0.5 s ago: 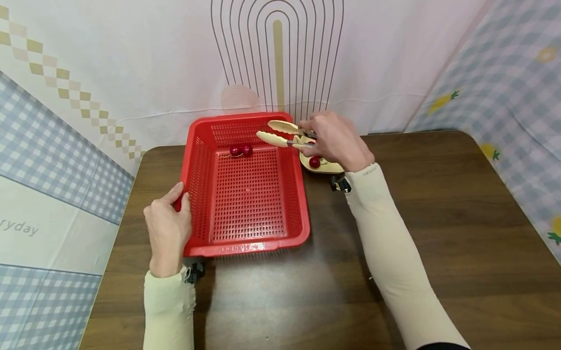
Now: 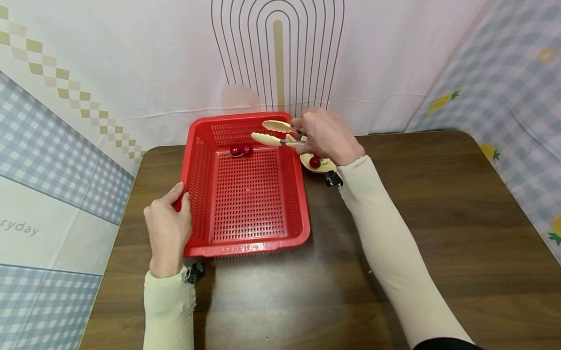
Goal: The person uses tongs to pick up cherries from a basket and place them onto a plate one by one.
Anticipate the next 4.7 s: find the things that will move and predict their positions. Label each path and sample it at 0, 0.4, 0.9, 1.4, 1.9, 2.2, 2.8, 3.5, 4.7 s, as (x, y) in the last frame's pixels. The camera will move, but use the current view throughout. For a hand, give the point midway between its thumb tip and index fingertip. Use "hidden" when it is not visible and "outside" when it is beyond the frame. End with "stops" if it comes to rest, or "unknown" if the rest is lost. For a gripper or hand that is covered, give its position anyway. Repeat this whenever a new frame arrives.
cream-tipped metal tongs: (287, 136) (281, 137) (274, 141) (270, 146) (267, 147) (266, 148) (267, 146) (271, 145) (288, 149)
dark red cherry: (247, 151) (247, 151) (247, 151) (247, 151) (247, 151) (247, 151) (247, 147) (247, 145) (260, 142)
right hand: (300, 143) (293, 144) (283, 147) (278, 150) (275, 150) (274, 149) (277, 147) (281, 149) (301, 156)

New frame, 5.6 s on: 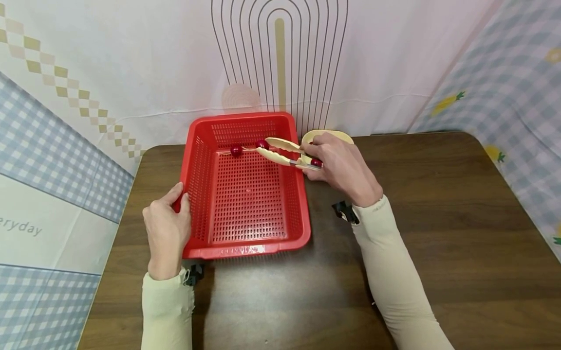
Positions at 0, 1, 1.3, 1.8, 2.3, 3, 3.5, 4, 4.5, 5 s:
cream-tipped metal tongs: (293, 155) (295, 155) (297, 153) (304, 151) (315, 149) (334, 144) (346, 144) (348, 144) (334, 142) (311, 133)
dark red cherry: (262, 145) (265, 143) (267, 141) (273, 137) (280, 134) (303, 126) (315, 125) (312, 148) stops
right hand: (306, 166) (309, 164) (310, 162) (319, 161) (327, 158) (349, 150) (357, 151) (360, 151) (347, 148) (322, 140)

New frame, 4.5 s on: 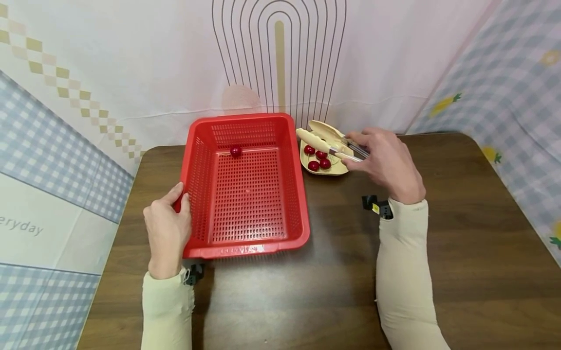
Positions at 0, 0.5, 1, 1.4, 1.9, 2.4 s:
cream-tipped metal tongs: (333, 143) (310, 133) (290, 134) (280, 137) (272, 143) (263, 146)
right hand: (346, 149) (321, 141) (303, 140) (291, 145) (283, 147) (273, 148)

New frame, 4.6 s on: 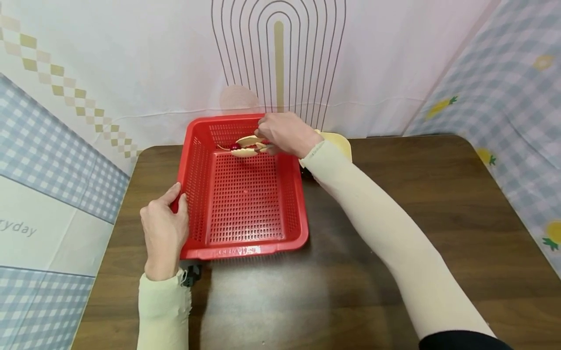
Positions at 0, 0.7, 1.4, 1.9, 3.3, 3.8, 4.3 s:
cream-tipped metal tongs: (260, 146) (270, 145) (280, 148) (289, 148) (326, 152) (335, 154) (345, 154)
dark red cherry: (236, 147) (242, 144) (251, 145) (257, 143) (292, 138) (302, 138) (313, 136)
right hand: (269, 148) (282, 150) (292, 154) (306, 155) (339, 161) (347, 162) (356, 160)

